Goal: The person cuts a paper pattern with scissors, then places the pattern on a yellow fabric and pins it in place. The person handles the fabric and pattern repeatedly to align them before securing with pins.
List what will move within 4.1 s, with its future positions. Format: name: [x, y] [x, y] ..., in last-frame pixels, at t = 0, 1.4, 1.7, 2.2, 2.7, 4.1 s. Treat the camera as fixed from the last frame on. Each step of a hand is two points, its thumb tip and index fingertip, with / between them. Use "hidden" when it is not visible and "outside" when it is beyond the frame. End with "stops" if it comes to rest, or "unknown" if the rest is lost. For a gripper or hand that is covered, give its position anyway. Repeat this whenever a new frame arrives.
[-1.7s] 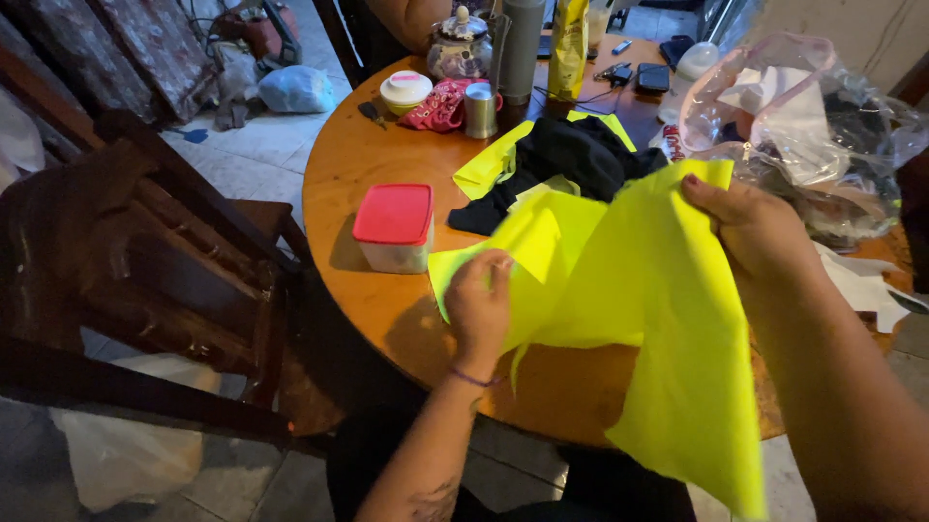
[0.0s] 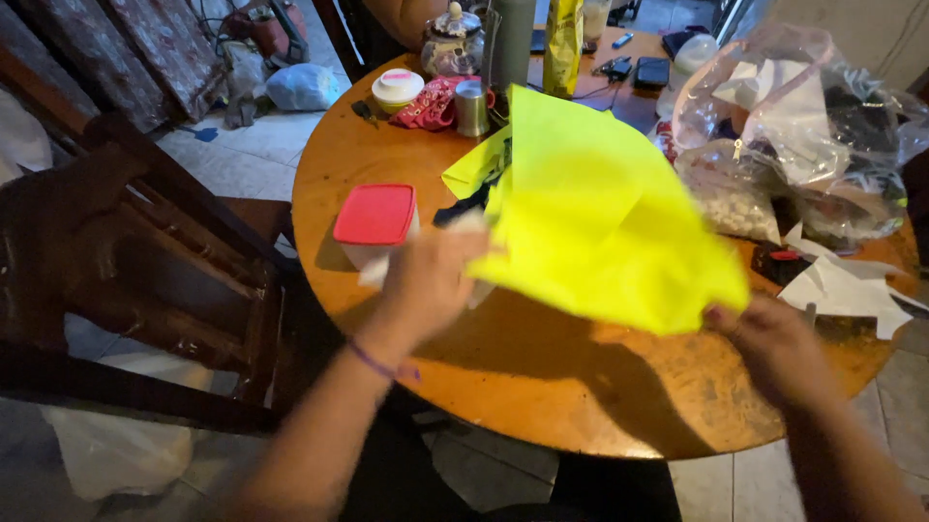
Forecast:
neon yellow fabric: [602, 225] [581, 267] [593, 274] stops
white paper pattern: [421, 258] [436, 427] [435, 426] [433, 429] [495, 409] [600, 403]
left hand: [463, 265]/[503, 242] [511, 421]/[486, 359] [512, 418]/[486, 359] [499, 417]/[477, 361] [546, 460]/[526, 427] [531, 365]/[515, 320]
right hand: [712, 312]/[695, 308] [563, 358]/[561, 344] [742, 272]/[751, 254] [719, 329]/[777, 274] [564, 473]/[562, 434] [633, 358]/[634, 365]

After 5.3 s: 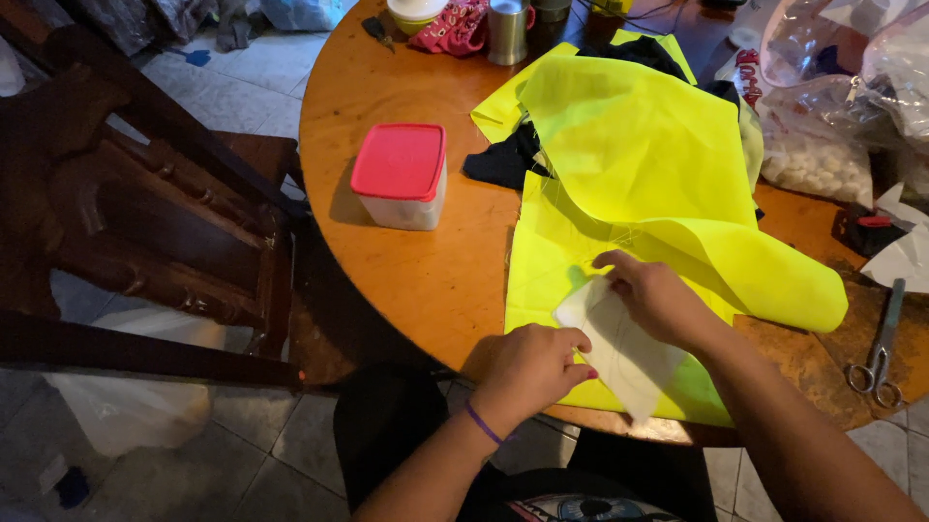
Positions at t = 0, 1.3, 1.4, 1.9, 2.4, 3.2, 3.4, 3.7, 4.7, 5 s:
white paper pattern: [621, 345] [584, 334] [584, 333] [576, 332] [579, 331] [576, 329] [577, 331] [585, 332] [586, 324] [586, 324]
left hand: [586, 372]/[584, 353] [610, 481]/[620, 379] [609, 482]/[623, 378] [605, 484]/[628, 385] [600, 477]/[619, 391] [603, 473]/[619, 381] [601, 475]/[623, 380] [577, 418]/[574, 345] [622, 346]/[622, 300] [591, 341]/[595, 297]
right hand: [617, 287]/[598, 266] [548, 304]/[527, 288] [549, 307]/[532, 290] [601, 360]/[587, 307] [611, 387]/[603, 322] [608, 385]/[601, 320] [612, 377]/[601, 321] [608, 383]/[603, 318] [615, 373]/[617, 313] [620, 375]/[627, 313]

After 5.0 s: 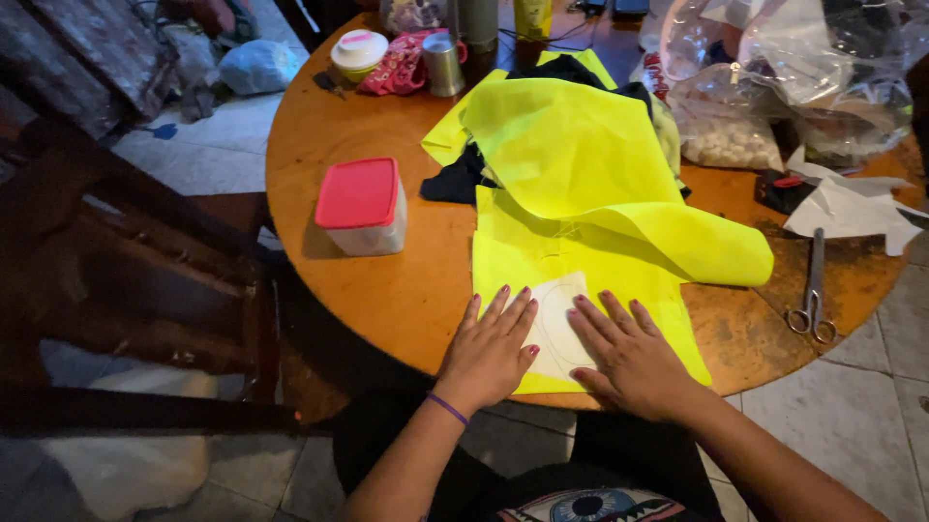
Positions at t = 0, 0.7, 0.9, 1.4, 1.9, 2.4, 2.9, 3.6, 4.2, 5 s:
clear plastic sewing box: [366, 229] [361, 234] [361, 233] [508, 329] [534, 307] [541, 335] [545, 330] [547, 344] [537, 344] [555, 338]
red plastic lid: [357, 193] [352, 200] [353, 200] [519, 285] [658, 238] [639, 296] [631, 304] stops
left hand: [536, 345]/[536, 304] [402, 232]/[288, 231] [391, 231]/[289, 225] [533, 350]/[442, 285] [545, 366]/[463, 292] [535, 375]/[468, 313] [540, 375]/[482, 311] [540, 392]/[492, 318] [542, 386]/[484, 312] [554, 390]/[495, 313]
right hand: [572, 373]/[570, 314] [533, 386]/[519, 342] [523, 390]/[507, 348] [501, 369]/[489, 329] [730, 247]/[707, 240] [622, 342]/[613, 307] [538, 384]/[522, 381] [578, 362]/[542, 345] [537, 346]/[531, 330] [546, 360]/[557, 372]

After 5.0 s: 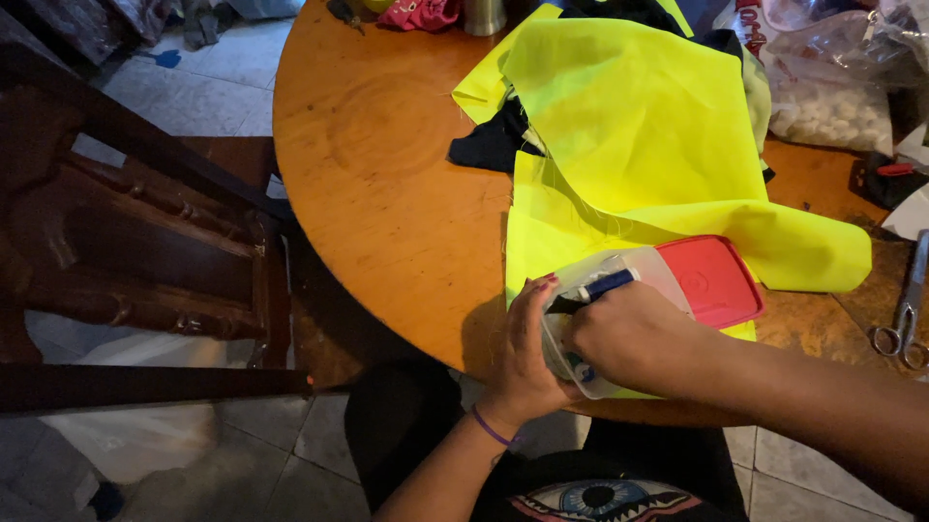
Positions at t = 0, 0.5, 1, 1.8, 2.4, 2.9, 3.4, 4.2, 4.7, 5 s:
clear plastic sewing box: [610, 313] [617, 301] [605, 295] [597, 310] [591, 311] [503, 259] [413, 236] stops
left hand: [610, 372]/[554, 285] [607, 371]/[552, 275] [608, 366]/[541, 268] [597, 380]/[538, 277] [599, 366]/[532, 279] [536, 330]/[422, 259] [460, 286]/[342, 245] [577, 381]/[583, 341] stops
right hand: [596, 335]/[607, 349] [584, 322]/[597, 335] [580, 295]/[586, 309] [569, 312]/[582, 312] [585, 286]/[583, 292] [718, 263]/[709, 261] [665, 343]/[665, 343] [633, 352]/[634, 358] [643, 334]/[644, 339] [579, 278]/[569, 274]

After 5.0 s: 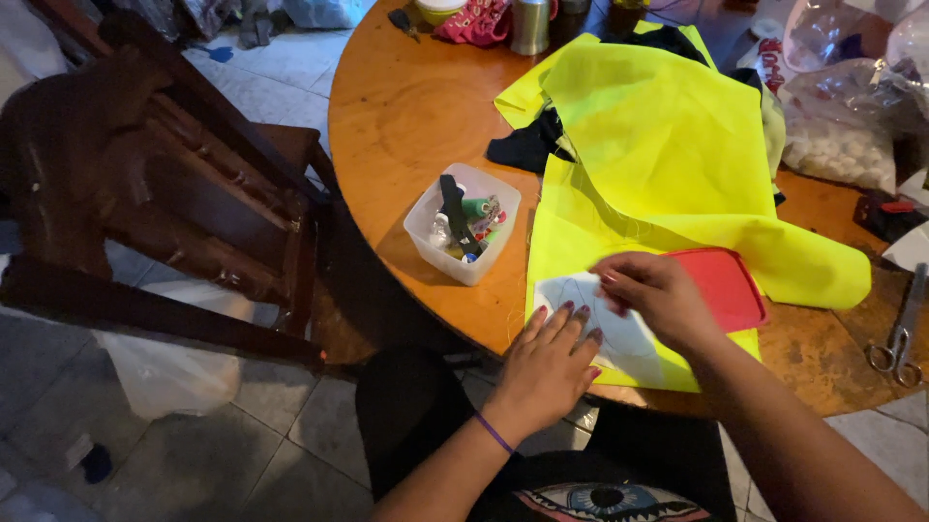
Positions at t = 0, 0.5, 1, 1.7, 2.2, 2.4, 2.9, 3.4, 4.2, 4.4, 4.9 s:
white paper pattern: [602, 322] [602, 322] [612, 325] [596, 325] [604, 325] [603, 329] [599, 326] [595, 324] [615, 337] [616, 335] [607, 329]
left hand: [596, 372]/[598, 336] [549, 311]/[531, 295] [554, 303]/[526, 293] [536, 279]/[529, 277] [543, 285]/[538, 279] [544, 286]/[539, 279] [544, 287]/[535, 279] [546, 285]/[536, 279] [556, 286]/[545, 288] [555, 290]/[545, 284] [560, 300]/[540, 281]
right hand: [606, 277]/[596, 274] [560, 261]/[554, 260] [557, 260]/[552, 264] [563, 261]/[560, 254] [623, 228]/[616, 213] [619, 227]/[611, 220] [613, 242]/[617, 235] [624, 238]/[627, 234] [687, 238]/[679, 215] [677, 236]/[667, 208] [609, 324]/[625, 262]

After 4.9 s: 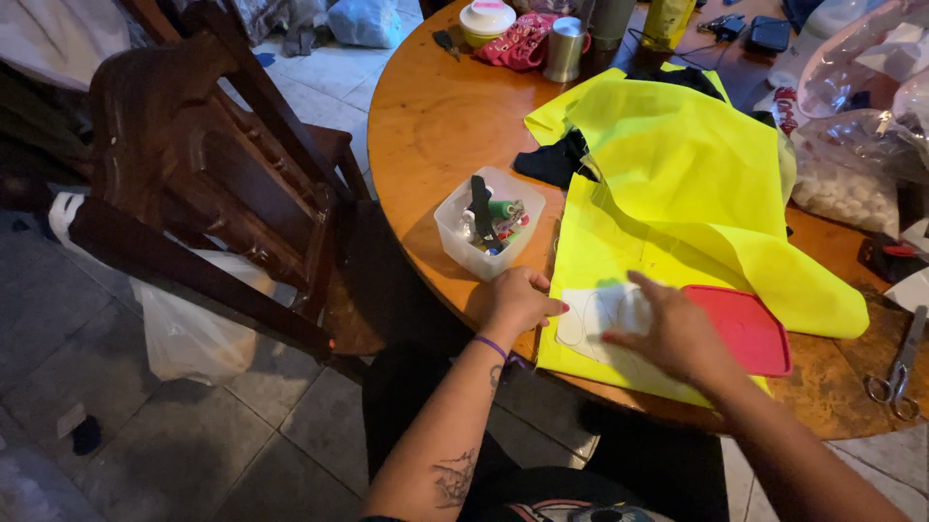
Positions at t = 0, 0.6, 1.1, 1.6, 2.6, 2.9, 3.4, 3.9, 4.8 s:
white paper pattern: [610, 329] [611, 321] [606, 331] [607, 321] [610, 323] [617, 323] [634, 323] [623, 310] [626, 316]
red plastic lid: [737, 329] [737, 329] [737, 329] [737, 329] [737, 329] [737, 329] [812, 322] [776, 329] [776, 329]
left hand: [565, 307]/[547, 288] [563, 308]/[550, 289] [562, 306]/[549, 287] [562, 304]/[547, 289] [561, 301]/[548, 290] [564, 302]/[550, 293] [571, 304]/[553, 294] [567, 299]/[549, 297] [556, 291]/[548, 278]
right hand: [610, 334]/[630, 277] [570, 362]/[598, 299] [596, 271]/[591, 243] [589, 279]/[590, 271] [593, 273]/[580, 269] [645, 297]/[644, 286] [709, 339]/[712, 315] [580, 328]/[572, 294] [584, 324]/[583, 286]

